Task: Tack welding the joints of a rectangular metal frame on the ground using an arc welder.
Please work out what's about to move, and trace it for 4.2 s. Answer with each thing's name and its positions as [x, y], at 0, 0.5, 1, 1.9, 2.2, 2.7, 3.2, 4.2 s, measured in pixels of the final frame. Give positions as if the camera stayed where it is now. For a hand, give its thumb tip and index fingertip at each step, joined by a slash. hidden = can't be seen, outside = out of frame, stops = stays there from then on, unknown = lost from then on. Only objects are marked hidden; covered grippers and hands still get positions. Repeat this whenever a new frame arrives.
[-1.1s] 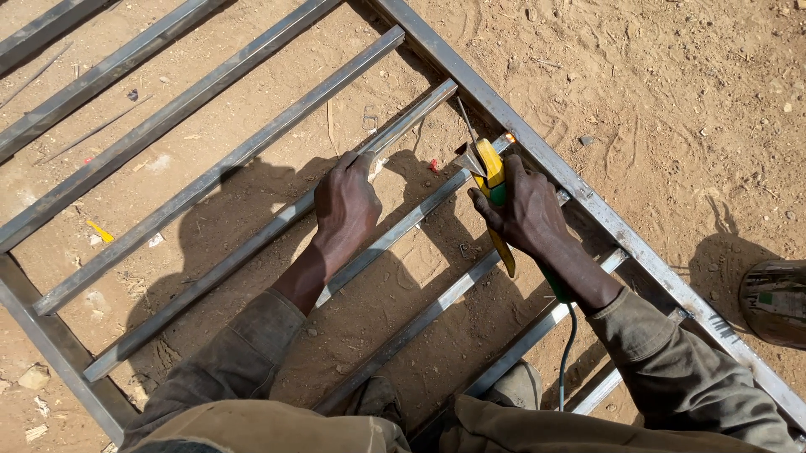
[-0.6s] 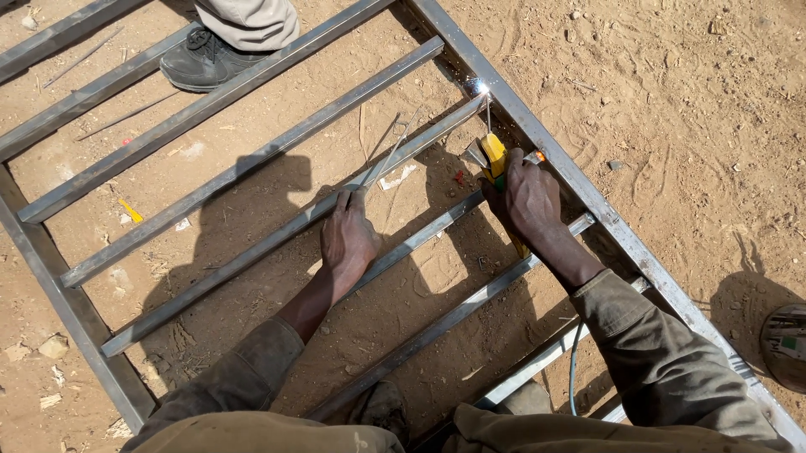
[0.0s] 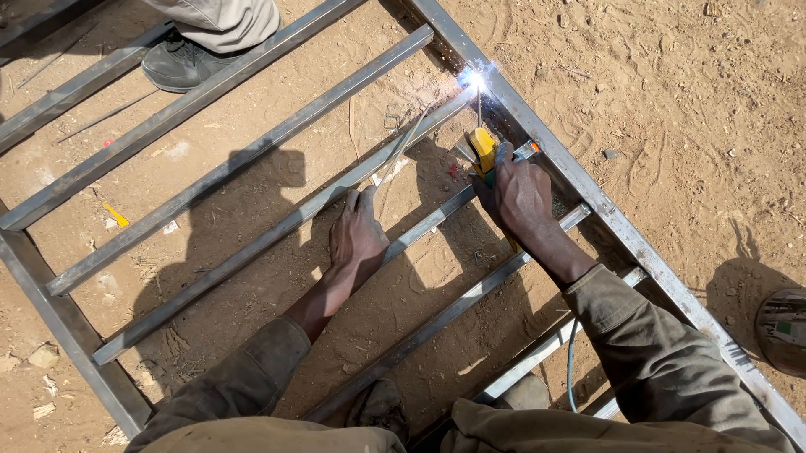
right hand: [475, 178]/[504, 148] [473, 184]/[504, 155] [476, 185]/[505, 157] [472, 187]/[506, 167] [480, 180]/[504, 163] [478, 184]/[506, 168] [481, 182]/[507, 171] [469, 179]/[504, 154]

